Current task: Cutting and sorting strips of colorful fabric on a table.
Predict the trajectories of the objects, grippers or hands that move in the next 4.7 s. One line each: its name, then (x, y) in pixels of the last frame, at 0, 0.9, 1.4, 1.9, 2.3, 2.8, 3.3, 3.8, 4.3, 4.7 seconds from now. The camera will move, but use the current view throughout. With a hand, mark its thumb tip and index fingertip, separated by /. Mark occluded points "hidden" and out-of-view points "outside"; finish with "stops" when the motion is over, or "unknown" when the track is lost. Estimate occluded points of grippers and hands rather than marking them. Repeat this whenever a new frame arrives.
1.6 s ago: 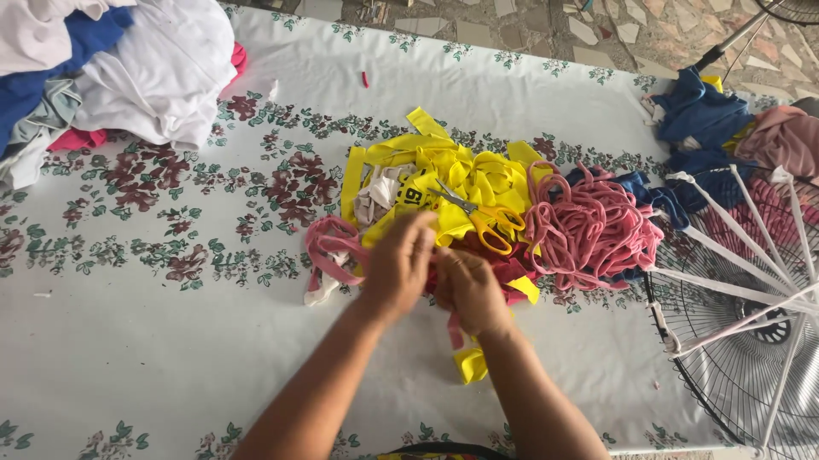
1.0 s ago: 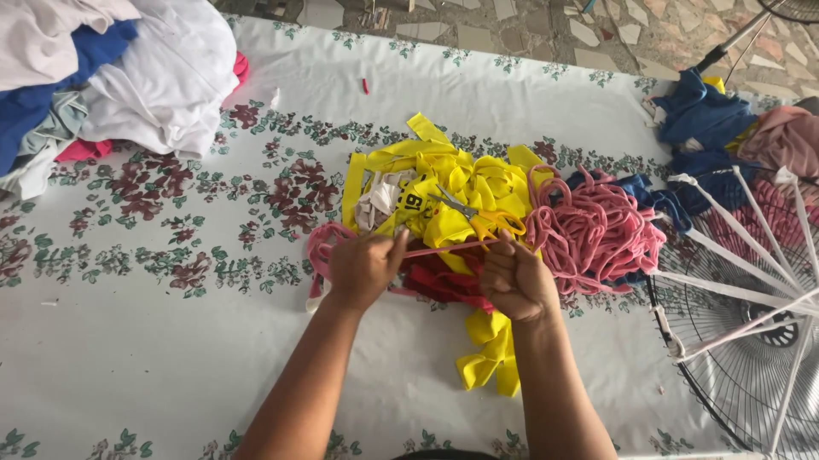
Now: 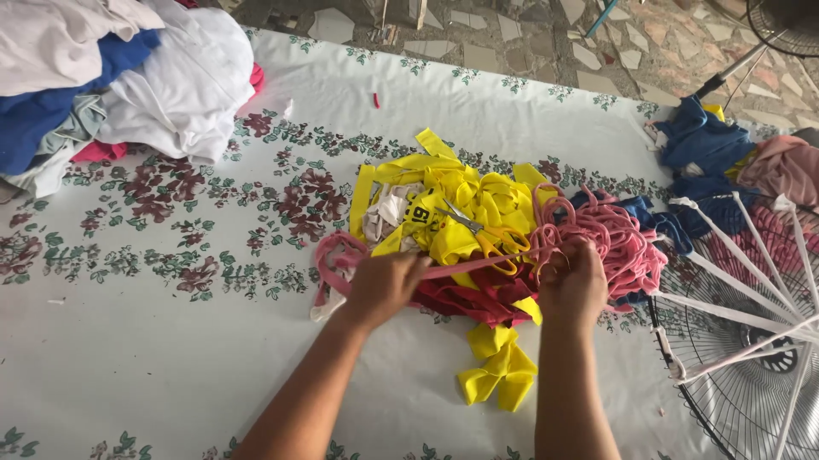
pink fabric strip: (467, 266) (500, 273) (466, 263) (471, 282) (521, 277) (505, 282) (507, 288) (525, 274) (509, 280) (527, 273)
left hand: (426, 261)/(407, 279) (447, 287)/(433, 294) (443, 282)/(431, 299) (448, 291)/(429, 303) (449, 292)/(433, 300) (454, 305)/(434, 313) (473, 301)/(458, 313) (445, 287)/(429, 297) (457, 293)/(442, 304) (452, 298)/(435, 309)
right hand: (591, 239)/(580, 250) (611, 249)/(613, 270) (477, 263)/(507, 232) (505, 257)/(512, 289) (598, 247)/(595, 262) (458, 292)/(453, 318) (552, 241)/(560, 274) (664, 264)/(652, 265) (476, 271)/(466, 300) (583, 248)/(584, 270)

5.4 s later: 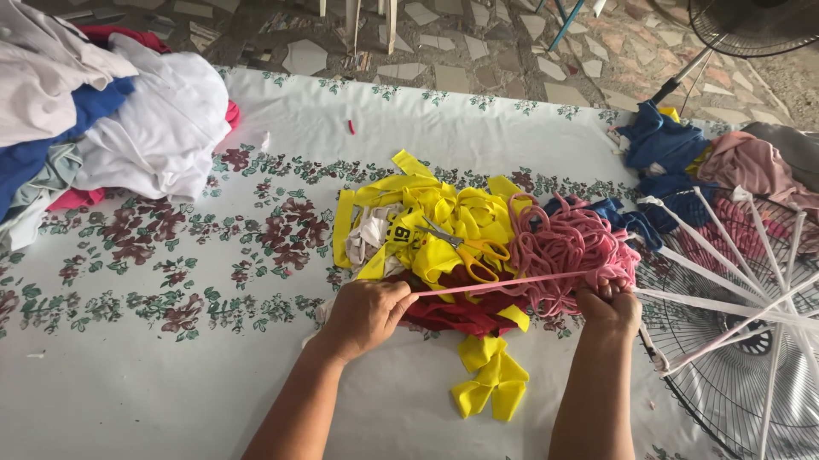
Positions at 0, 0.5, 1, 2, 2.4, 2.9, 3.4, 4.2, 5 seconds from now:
pink fabric strip: (525, 280) (532, 246) (629, 183) (561, 242) stops
yellow-handled scissors: (462, 245) (462, 245) (462, 245) (462, 245) (458, 241) (480, 242) stops
yellow strip with red lettering: hidden hidden hidden (429, 253) (413, 241) (415, 246) (422, 240) (457, 237) (439, 225)
left hand: (414, 293)/(397, 308) (398, 278)/(369, 308) (397, 289)/(396, 270) (430, 271)/(410, 259) (373, 241)/(376, 240) (383, 246)/(385, 247) (403, 278)/(406, 271) (389, 283)/(388, 277) (395, 263)/(401, 226)
right hand: (621, 275)/(627, 281) (588, 219)/(563, 233) (732, 142)/(699, 139) (474, 261)/(471, 252) (470, 259)/(475, 238) (441, 255)/(411, 271) (395, 311)/(386, 271) (552, 175)/(551, 178) (402, 265)/(396, 243)

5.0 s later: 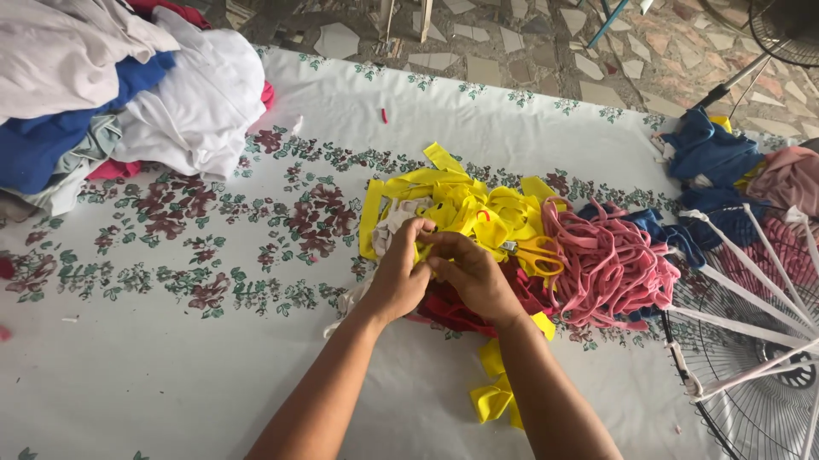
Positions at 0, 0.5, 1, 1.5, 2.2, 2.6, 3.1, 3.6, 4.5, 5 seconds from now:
yellow strip with red lettering: (471, 224) (458, 231) (454, 232) (451, 237) stops
left hand: (423, 260)/(431, 223) (437, 274)/(435, 245) (420, 262)/(425, 249) (444, 284)/(432, 236) (459, 287)/(448, 253) (458, 281)/(450, 266) (461, 281)/(455, 276) (464, 285)/(456, 271) (452, 275)/(449, 275) (433, 268)/(437, 271)
right hand: (429, 263)/(424, 240) (451, 275)/(451, 269) (453, 280)/(450, 267) (443, 286)/(444, 273) (469, 274)/(471, 255) (470, 273)/(466, 261) (464, 269)/(470, 256) (455, 272)/(465, 258) (463, 269)/(476, 249) (447, 275)/(455, 256)

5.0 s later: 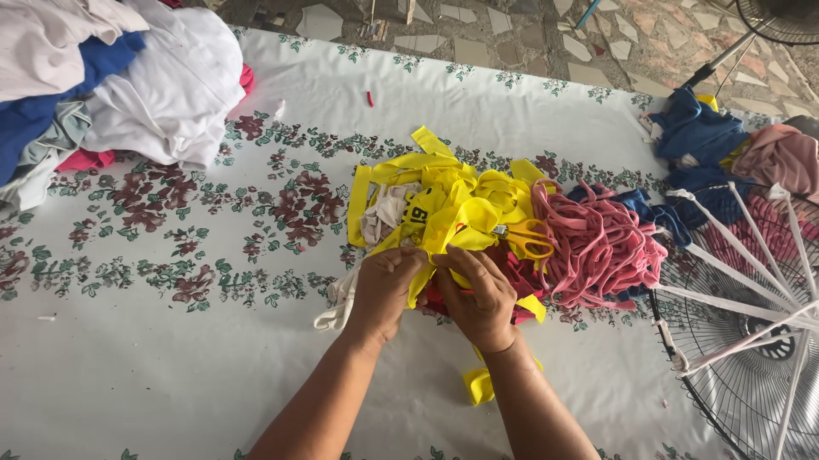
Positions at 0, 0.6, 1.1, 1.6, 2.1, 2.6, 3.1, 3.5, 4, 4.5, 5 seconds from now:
yellow-handled scissors: (507, 231) (507, 231) (507, 231) (512, 227) (541, 232) (512, 250) (499, 246) stops
yellow strip with red lettering: (443, 229) (445, 227) (446, 224) (453, 224) stops
plain yellow fabric strip: hidden hidden hidden (464, 243) (465, 240) (478, 233) hidden hidden hidden hidden hidden
left hand: (424, 256)/(428, 259) (430, 257)/(429, 258) (435, 263)/(431, 257) (430, 252)/(427, 234) (437, 237)/(443, 211) (436, 249)/(444, 222) (445, 252)/(457, 214) stops
right hand: (438, 262)/(446, 244) (440, 267)/(447, 245) (437, 270)/(445, 247) (523, 240)/(516, 218) (570, 242)/(566, 226) (559, 264)/(516, 245) (527, 272)/(502, 236) (528, 266)/(504, 236) (529, 266)/(505, 236) (522, 278)/(495, 243) (522, 273)/(499, 240)

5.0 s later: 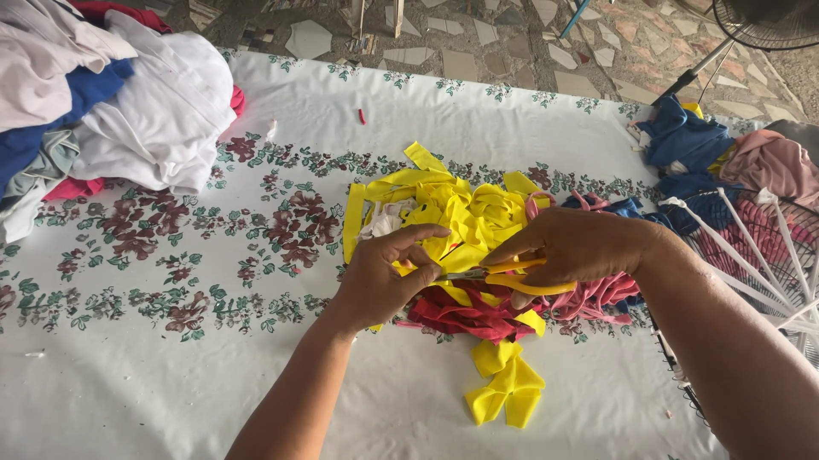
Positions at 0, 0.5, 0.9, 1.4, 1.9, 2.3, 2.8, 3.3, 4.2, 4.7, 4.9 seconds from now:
yellow-handled scissors: (486, 273) (505, 260) (491, 247) stops
yellow strip with red lettering: (448, 250) (441, 243) (449, 252) (450, 249) (446, 250) (443, 250) (448, 252) (449, 257) (427, 272) (412, 238) (407, 231)
plain yellow fabric strip: hidden (464, 263) (473, 256) (470, 256) (466, 254) (464, 255) (468, 260) (469, 262) (453, 257) (447, 266) (440, 272)
left hand: (433, 276)/(443, 238) (435, 253)/(429, 232) (434, 268)/(424, 256) (447, 288)/(436, 271) (430, 274)/(432, 266) (446, 288)/(445, 291) (445, 296)/(436, 296) (429, 284)/(431, 290) (334, 239)/(332, 256) (300, 230)/(299, 246) (404, 269)/(402, 281)
right hand: (516, 297)/(492, 261) (524, 283)/(507, 269) (451, 279)/(444, 276) (455, 275)/(448, 274) (448, 279)/(443, 276) (448, 283)/(442, 277) (447, 293)/(441, 285) (449, 294)/(444, 291) (483, 265)/(486, 273) (487, 203)/(494, 225) (432, 167)/(425, 192)

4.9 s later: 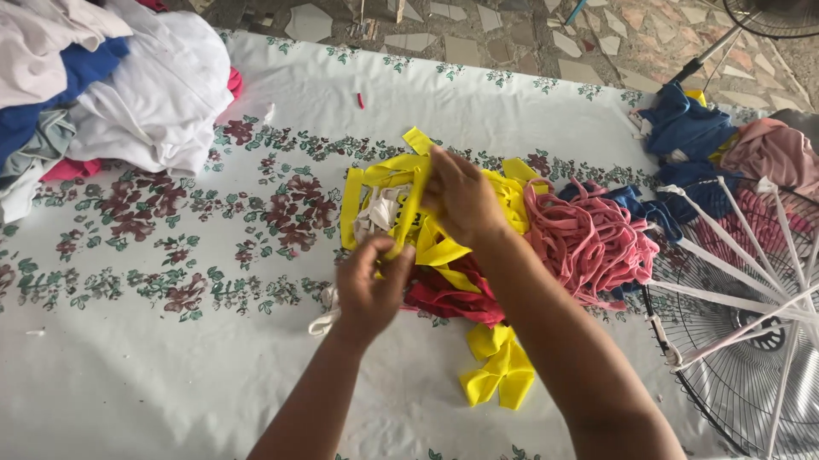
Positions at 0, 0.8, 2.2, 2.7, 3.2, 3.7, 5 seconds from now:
yellow strip with red lettering: (409, 211) (409, 210) (263, 277) (265, 276) (268, 271) (275, 272) (276, 271)
plain yellow fabric strip: (442, 252) (441, 249) (513, 227) (487, 244) (511, 247) (519, 248) (520, 248)
left hand: (406, 248)/(404, 260) (406, 245)/(401, 246) (414, 263)/(411, 249) (408, 256)/(404, 243) (416, 246)/(417, 247) (463, 282)/(449, 258) (411, 247)/(420, 239)
right hand: (436, 147)/(428, 173) (435, 171)/(424, 165) (590, 208)/(588, 211) (550, 228)/(555, 217) (443, 263)/(447, 260) (461, 262)/(458, 257) (465, 262)/(459, 254)

